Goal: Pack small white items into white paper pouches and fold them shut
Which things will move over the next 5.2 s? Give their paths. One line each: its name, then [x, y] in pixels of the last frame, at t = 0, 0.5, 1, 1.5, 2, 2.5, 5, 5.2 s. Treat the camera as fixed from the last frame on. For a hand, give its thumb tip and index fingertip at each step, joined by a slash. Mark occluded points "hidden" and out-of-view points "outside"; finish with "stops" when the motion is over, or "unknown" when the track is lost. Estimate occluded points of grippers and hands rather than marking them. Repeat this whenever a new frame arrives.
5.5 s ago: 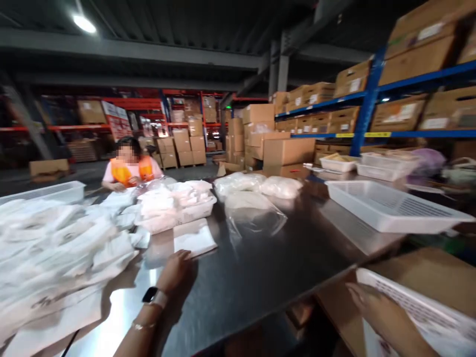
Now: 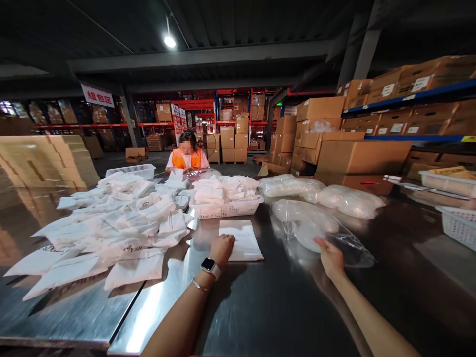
white paper pouch: [242, 242] [255, 254] [265, 255] [257, 248] [254, 247] [253, 248] [271, 254] [271, 251]
translucent round pad: [309, 237] [334, 243] [309, 248] [284, 252] [288, 247] [281, 234] hidden hidden
left hand: [233, 241]/[233, 244] [244, 254]/[248, 255] [259, 271]/[259, 272] [250, 266]/[249, 270] [248, 264]/[247, 268] [245, 262]/[245, 266] [251, 276]/[254, 261] [254, 273]/[254, 260]
right hand: [317, 239]/[314, 242] [352, 235]/[351, 249] unknown

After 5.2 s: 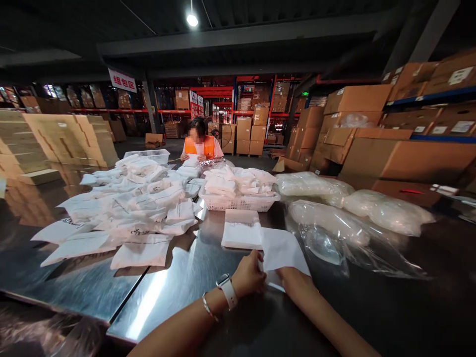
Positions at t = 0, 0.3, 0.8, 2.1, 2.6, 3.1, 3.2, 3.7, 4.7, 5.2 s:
white paper pouch: [283, 255] [286, 256] [288, 259] [292, 275] [280, 275] [293, 279] [293, 279] [293, 279] [299, 354] [286, 336]
left hand: [262, 277]/[264, 262] [264, 269]/[261, 256] [268, 269]/[264, 257] [270, 281]/[288, 278] [252, 270]/[273, 270] [263, 279]/[287, 277] [281, 297]/[311, 296] [239, 260]/[257, 248] [262, 281]/[256, 308] [246, 356]/[258, 344]
right hand: [275, 269]/[275, 273] [270, 274]/[265, 276] [271, 272]/[264, 276] outside outside outside outside [377, 340]/[355, 315] unknown

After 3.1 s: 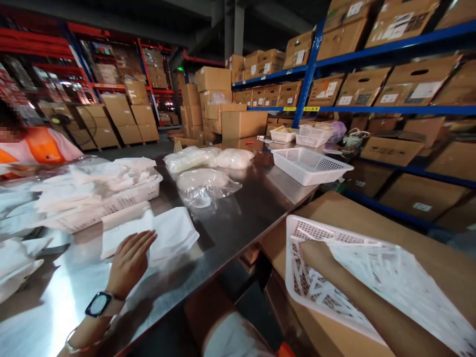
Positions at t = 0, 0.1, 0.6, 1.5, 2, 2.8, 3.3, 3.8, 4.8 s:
white paper pouch: [171, 234] [171, 234] [171, 234] [146, 277] [167, 270] [163, 262] [164, 261] [163, 261] [165, 254]
left hand: [147, 249]/[162, 233] [158, 250]/[172, 234] [125, 251]/[142, 229] [118, 255]/[125, 277] [142, 311]/[155, 293] [144, 290]/[155, 295] [138, 271]/[152, 277] [140, 269]/[148, 276] [178, 257]/[168, 242]
right hand: [285, 243]/[290, 246] [278, 253]/[286, 258] [221, 227]/[213, 223] unknown

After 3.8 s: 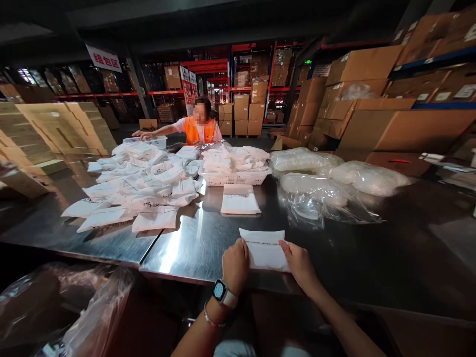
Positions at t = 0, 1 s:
left hand: [243, 241]/[244, 250] [272, 255]/[267, 235]
right hand: [282, 241]/[288, 258] [281, 238]/[281, 250]

